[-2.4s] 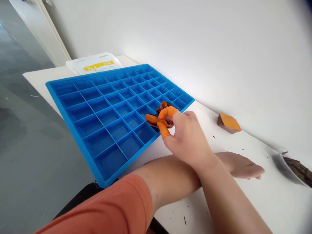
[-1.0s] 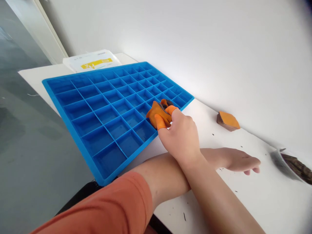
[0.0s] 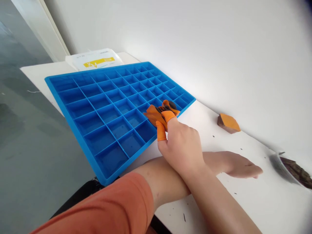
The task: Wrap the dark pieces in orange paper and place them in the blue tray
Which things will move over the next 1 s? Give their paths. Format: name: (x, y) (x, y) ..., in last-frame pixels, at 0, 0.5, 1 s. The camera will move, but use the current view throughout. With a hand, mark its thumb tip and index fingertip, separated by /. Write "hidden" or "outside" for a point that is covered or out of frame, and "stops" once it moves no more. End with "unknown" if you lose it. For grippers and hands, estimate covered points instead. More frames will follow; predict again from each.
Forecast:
rolled orange paper packet: (154, 116) (152, 121) (146, 128)
right hand: (161, 124)/(160, 124) (158, 127)/(162, 132) (153, 133)/(162, 139)

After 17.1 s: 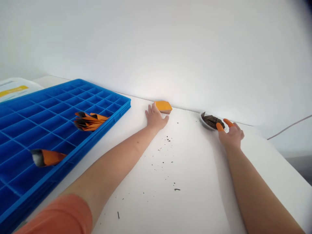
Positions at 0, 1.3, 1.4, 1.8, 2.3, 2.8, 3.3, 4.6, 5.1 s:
orange paper sheet: (163, 106) (163, 106) (163, 106) (163, 106) (164, 105) (165, 106) (165, 106) (166, 104) (173, 106)
left hand: (166, 117)/(156, 102) (162, 112)/(158, 103) (161, 113)/(159, 103) (162, 112)/(155, 98) (162, 112)/(157, 98) (163, 113)/(155, 98) (162, 111)/(160, 100) (168, 109)/(162, 99) (176, 115)/(173, 98)
right hand: (218, 124)/(223, 121) (210, 125)/(210, 125) (210, 125)/(210, 126) (207, 128)/(207, 129) (207, 128)/(205, 129) (207, 127)/(206, 128) (214, 124)/(214, 124) (209, 120)/(208, 119) (209, 120)/(206, 119)

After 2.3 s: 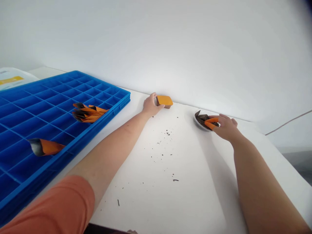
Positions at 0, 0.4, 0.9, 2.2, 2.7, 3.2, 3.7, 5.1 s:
orange paper sheet: (165, 100) (165, 101) (165, 101) (166, 98) (174, 100) (181, 122) (182, 125) (184, 117)
left hand: (163, 106)/(157, 93) (163, 107)/(155, 92) (162, 106)/(161, 94) (168, 104)/(163, 93) (176, 109)/(174, 92) (182, 129)/(183, 116) (187, 130)/(173, 127) (194, 123)/(177, 114)
right hand: (207, 123)/(205, 124) (207, 122)/(206, 123) (214, 119)/(214, 119) (210, 115)/(208, 114) (209, 115)/(207, 114) (208, 115)/(206, 114) (205, 116)/(203, 114) (204, 118)/(203, 118)

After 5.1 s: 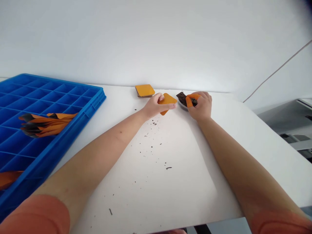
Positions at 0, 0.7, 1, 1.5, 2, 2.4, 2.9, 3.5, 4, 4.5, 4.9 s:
orange paper sheet: (167, 103) (166, 102) (167, 102) (166, 101) (163, 100) (163, 99) (165, 106) (165, 110) (164, 108) (164, 108) (166, 111)
left hand: (177, 106)/(159, 101) (167, 112)/(167, 96) (166, 112)/(170, 92) (165, 110)/(171, 92) (165, 108)/(169, 92) (164, 107)/(166, 92) (166, 114)/(173, 98) (165, 116)/(171, 103) (172, 119)/(170, 100) (164, 114)/(168, 106) (164, 115)/(166, 114)
right hand: (187, 98)/(186, 99) (187, 98)/(186, 98) (189, 97)/(188, 96) (184, 102)/(180, 91) (170, 109)/(166, 92) (168, 110)/(164, 94) (172, 108)/(166, 104) (171, 114)/(165, 115) (169, 109)/(164, 108) (167, 117)/(165, 116) (165, 120)/(166, 118)

